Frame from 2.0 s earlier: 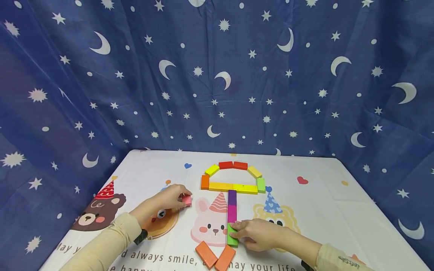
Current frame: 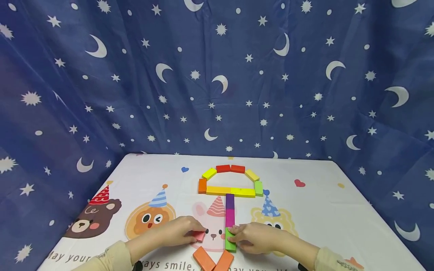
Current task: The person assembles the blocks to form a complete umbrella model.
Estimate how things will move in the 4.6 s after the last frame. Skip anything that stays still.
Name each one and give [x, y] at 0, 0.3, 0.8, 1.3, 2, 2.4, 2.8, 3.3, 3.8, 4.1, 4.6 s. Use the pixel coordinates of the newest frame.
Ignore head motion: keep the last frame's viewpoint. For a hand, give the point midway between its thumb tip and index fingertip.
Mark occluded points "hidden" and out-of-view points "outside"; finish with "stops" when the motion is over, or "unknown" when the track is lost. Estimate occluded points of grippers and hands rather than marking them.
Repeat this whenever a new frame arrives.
small pink block: [199, 236] [199, 236] [198, 241] stops
left hand: [201, 235] [202, 236] [201, 241] [201, 242] [203, 244] [202, 257] [203, 256] [198, 245] stops

